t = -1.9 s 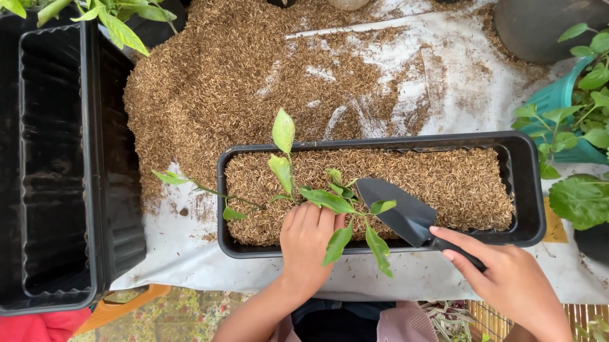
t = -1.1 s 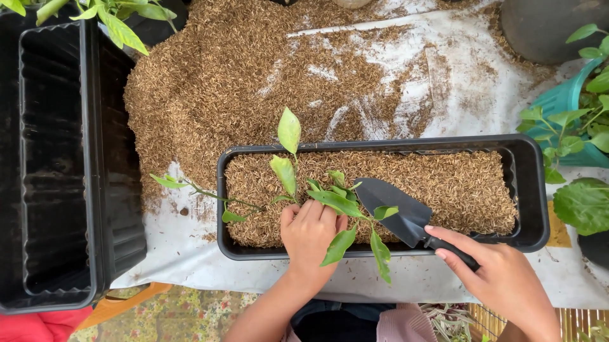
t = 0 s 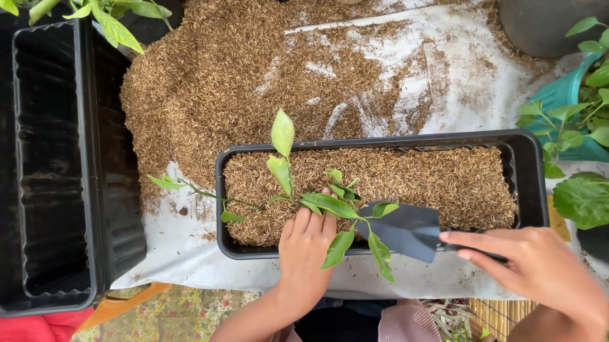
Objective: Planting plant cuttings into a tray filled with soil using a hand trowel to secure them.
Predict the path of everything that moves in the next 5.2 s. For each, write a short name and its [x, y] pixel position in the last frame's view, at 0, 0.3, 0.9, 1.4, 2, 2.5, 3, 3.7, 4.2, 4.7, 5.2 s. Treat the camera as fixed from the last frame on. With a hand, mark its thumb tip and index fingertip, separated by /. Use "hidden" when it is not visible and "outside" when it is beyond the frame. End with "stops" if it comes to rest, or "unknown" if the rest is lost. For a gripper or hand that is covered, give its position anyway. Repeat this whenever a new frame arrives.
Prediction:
black hand trowel: [421, 236] [420, 223] [422, 240] [451, 237] [431, 210] [394, 165] [367, 171] [378, 82] [335, 97] stops
left hand: [331, 225]/[328, 212] [333, 232]/[332, 222] [376, 262]/[350, 224] [377, 263]/[363, 231] [351, 242]/[346, 235] [304, 229]/[290, 245] [302, 209]/[289, 225] [297, 201]/[290, 214] [301, 202]/[293, 214] [377, 264]/[377, 250] [400, 264]/[384, 220]
right hand: [466, 258]/[441, 234] [466, 249]/[441, 227] [470, 261]/[443, 244] [504, 262]/[477, 240] [477, 240]/[453, 216] [439, 174]/[423, 158] [414, 164]/[381, 159] [419, 99]/[408, 74] [369, 96]/[355, 78] [403, 228]/[377, 209] [405, 213]/[397, 207]

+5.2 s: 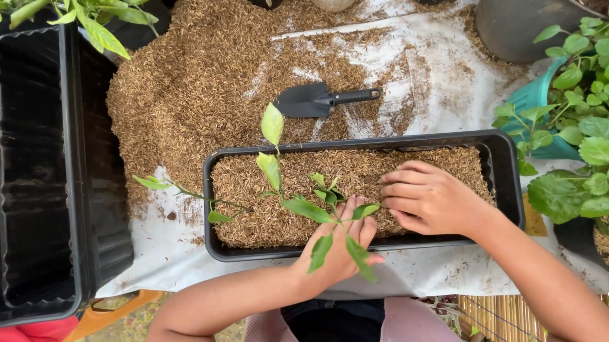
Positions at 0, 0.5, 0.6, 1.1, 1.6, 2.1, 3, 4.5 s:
left hand: [385, 260]/[369, 217] [392, 257]/[370, 214] [394, 259]/[365, 220] [396, 255]/[376, 208] [395, 252]/[370, 210] [396, 252]/[361, 225] [187, 308]/[198, 290] unknown
right hand: [388, 210]/[380, 205] [396, 212]/[384, 201] [398, 207]/[386, 200] [387, 212]/[380, 201] [383, 214]/[368, 197] [384, 215]/[381, 200] [378, 216]/[365, 201] [375, 216]/[364, 203]

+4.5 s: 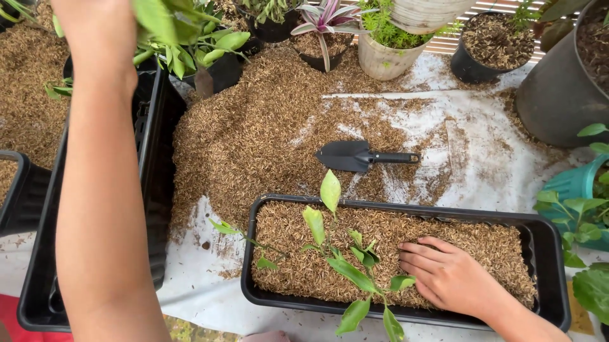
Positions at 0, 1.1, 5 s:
black hand trowel: [364, 157] [364, 157] [338, 194]
leafy cutting with veined yellow-green leaves: hidden [455, 269] [437, 298]
right hand: [408, 281]/[397, 264] [420, 266]/[432, 225] [353, 191]/[378, 190]

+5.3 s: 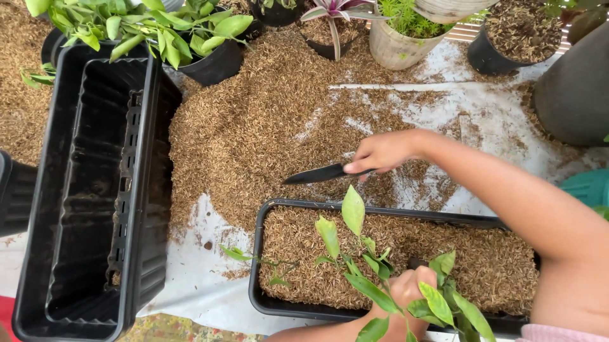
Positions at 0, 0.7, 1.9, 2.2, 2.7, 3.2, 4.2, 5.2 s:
black hand trowel: [333, 172] [312, 137] [286, 147] [289, 93] [281, 51] [330, 94] [331, 121] [436, 191]
leafy cutting with veined yellow-green leaves: [442, 293] [440, 294] [438, 287] [438, 291] [425, 289] [433, 294] [439, 293] [427, 291]
left hand: [426, 277]/[427, 295] [429, 278]/[424, 292] [426, 282]/[415, 289] [426, 281]/[421, 301] [425, 269]/[418, 282] [427, 289]/[420, 312] [429, 293]/[425, 299] [422, 269]/[418, 286]
right hand: [349, 174]/[373, 180] [318, 146]/[337, 164] [297, 157]/[311, 172] [296, 95]/[301, 121] [289, 63]/[294, 58] [350, 105]/[342, 90] [328, 124]/[343, 123] [450, 208]/[474, 218]

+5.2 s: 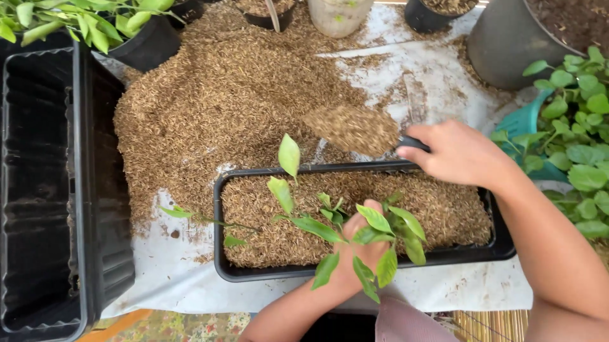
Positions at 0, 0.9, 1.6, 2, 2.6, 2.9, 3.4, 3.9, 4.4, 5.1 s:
black hand trowel: [385, 138] [454, 200] [433, 201] [447, 202] [470, 235] [438, 252] [452, 221] [459, 225] [427, 213] [406, 195]
leafy cutting with veined yellow-green leaves: [388, 233] [392, 235] [386, 230] [385, 227] [390, 231] [393, 231] [395, 232] [399, 229] stops
left hand: [382, 214]/[380, 230] [376, 213]/[367, 227] [374, 221]/[372, 211] [369, 221]/[358, 217] [378, 211]/[372, 208] [380, 208]/[373, 210] [375, 210]/[372, 208] [384, 259]/[376, 235] [408, 270]/[375, 228] [402, 261]/[378, 218]
right hand: [399, 151]/[422, 157] [481, 223]/[491, 201] [487, 219]/[456, 202] [485, 225]/[476, 201] [515, 268]/[504, 234] [497, 257]/[454, 238] [493, 230]/[468, 215] [493, 253]/[483, 215] [456, 242]/[434, 223] [436, 204]/[412, 199]

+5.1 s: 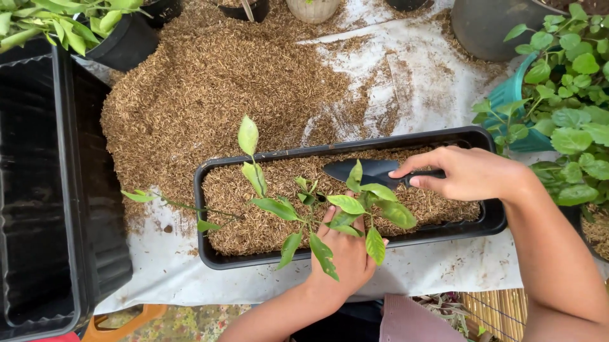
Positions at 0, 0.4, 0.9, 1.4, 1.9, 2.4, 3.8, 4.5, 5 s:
black hand trowel: [383, 174] [392, 179] [405, 201] [415, 209] [428, 229] [415, 182] [387, 177] [410, 185] [409, 184]
left hand: [382, 240]/[356, 198] [373, 231]/[358, 216] [374, 220]/[351, 186] [364, 220]/[352, 184] [357, 218]/[359, 187] [377, 258]/[363, 215] [401, 263]/[375, 204] [402, 258]/[372, 204] [401, 256]/[372, 205]
right hand: [412, 180]/[390, 177] [429, 197]/[405, 184] [432, 247]/[414, 220] [450, 245]/[428, 219] [457, 262]/[437, 233] [446, 210]/[425, 187] [434, 194]/[398, 178] [439, 218]/[422, 191] [438, 218]/[422, 190]

